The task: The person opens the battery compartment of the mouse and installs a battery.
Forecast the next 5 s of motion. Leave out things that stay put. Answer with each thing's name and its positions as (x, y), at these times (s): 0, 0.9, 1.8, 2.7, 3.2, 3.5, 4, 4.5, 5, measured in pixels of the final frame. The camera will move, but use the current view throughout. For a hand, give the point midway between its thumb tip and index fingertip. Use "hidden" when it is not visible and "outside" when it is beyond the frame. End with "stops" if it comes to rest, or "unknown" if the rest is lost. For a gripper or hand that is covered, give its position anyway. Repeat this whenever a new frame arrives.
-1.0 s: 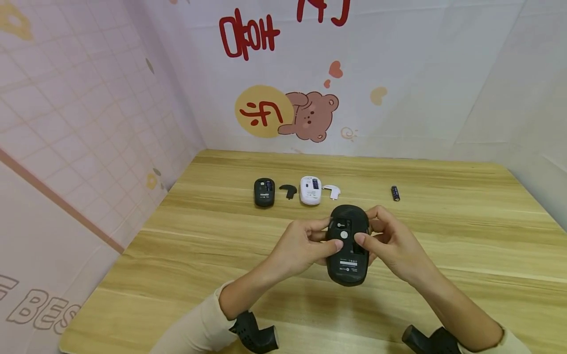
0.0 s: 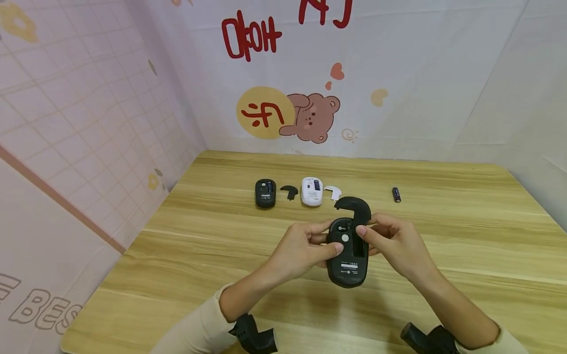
large black wireless mouse: (347, 253) (353, 257) (357, 274) (356, 270) (358, 270) (356, 270) (351, 264) stops
black curved battery cover: (359, 207) (382, 171) (379, 179) (381, 191) stops
left hand: (343, 234) (349, 239) (353, 255) (353, 253) (355, 253) (353, 252) (348, 247) (345, 243) (344, 243)
right hand: (358, 231) (382, 197) (386, 186) (392, 201) (393, 199) (392, 197) (400, 187) (398, 194) (400, 191)

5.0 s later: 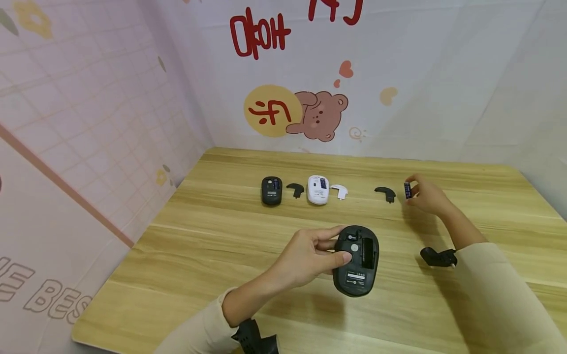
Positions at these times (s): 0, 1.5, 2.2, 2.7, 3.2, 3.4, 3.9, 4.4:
dark blue AA battery: (408, 191) (377, 217) (379, 216) (377, 224) (370, 233) (367, 236) (364, 245) (362, 245)
right hand: (408, 192) (384, 215) (390, 212) (389, 222) (378, 230) (376, 232) (368, 241) (364, 232)

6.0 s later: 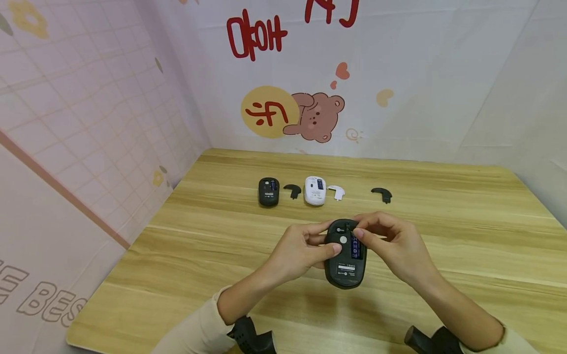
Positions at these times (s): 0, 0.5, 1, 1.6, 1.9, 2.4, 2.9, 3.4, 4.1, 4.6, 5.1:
large black wireless mouse: (346, 254) (346, 254) (348, 255) (351, 254) (353, 247) (358, 227) (350, 206) (352, 204) (357, 201) (359, 196) (359, 196)
dark blue AA battery: (356, 245) (356, 246) (359, 247) (362, 248) (363, 239) (367, 220) (357, 199) (359, 199) (363, 196) (364, 191) (364, 192)
right hand: (358, 233) (359, 235) (359, 237) (364, 237) (375, 225) (389, 227) (402, 244) (393, 245) (383, 250) (387, 254) (384, 256)

